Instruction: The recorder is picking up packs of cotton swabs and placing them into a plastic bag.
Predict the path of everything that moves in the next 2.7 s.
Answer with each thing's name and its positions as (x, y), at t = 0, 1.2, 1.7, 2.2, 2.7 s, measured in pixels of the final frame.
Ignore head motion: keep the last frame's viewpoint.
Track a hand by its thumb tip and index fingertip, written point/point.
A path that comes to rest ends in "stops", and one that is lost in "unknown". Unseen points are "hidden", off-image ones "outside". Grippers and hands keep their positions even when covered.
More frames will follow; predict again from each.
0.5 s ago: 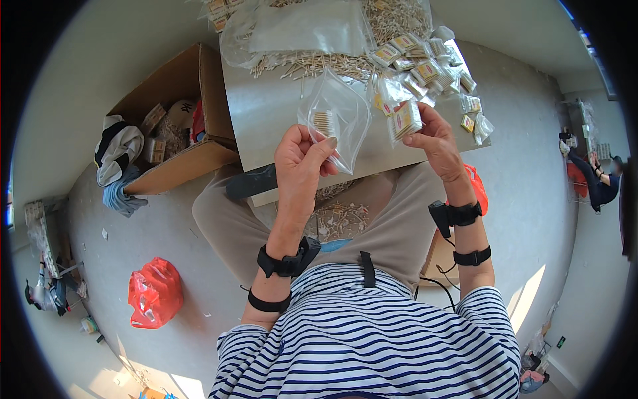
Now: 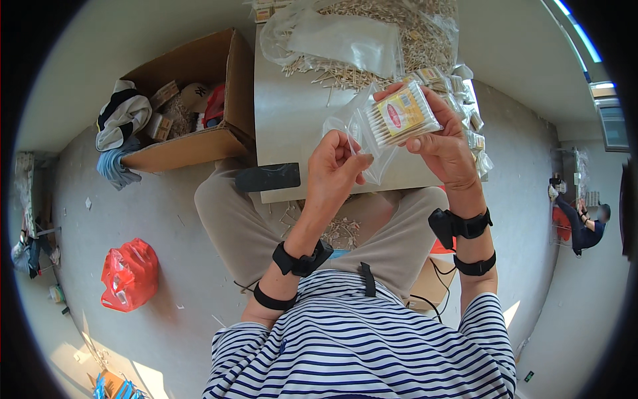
clear plastic bag: (359, 132) (345, 129) (344, 137) (333, 142) (343, 133)
cotton swab packs with yellow label: (403, 114) (351, 141) (361, 147) (342, 153) (328, 145)
left hand: (368, 156)/(356, 152) (378, 148)/(365, 130) (385, 150)/(370, 130) (371, 147)/(357, 128) (363, 154)/(352, 133)
right hand: (407, 146)/(398, 85) (367, 157)/(358, 146) (380, 161)/(369, 154) (362, 164)/(350, 154) (352, 162)/(338, 161)

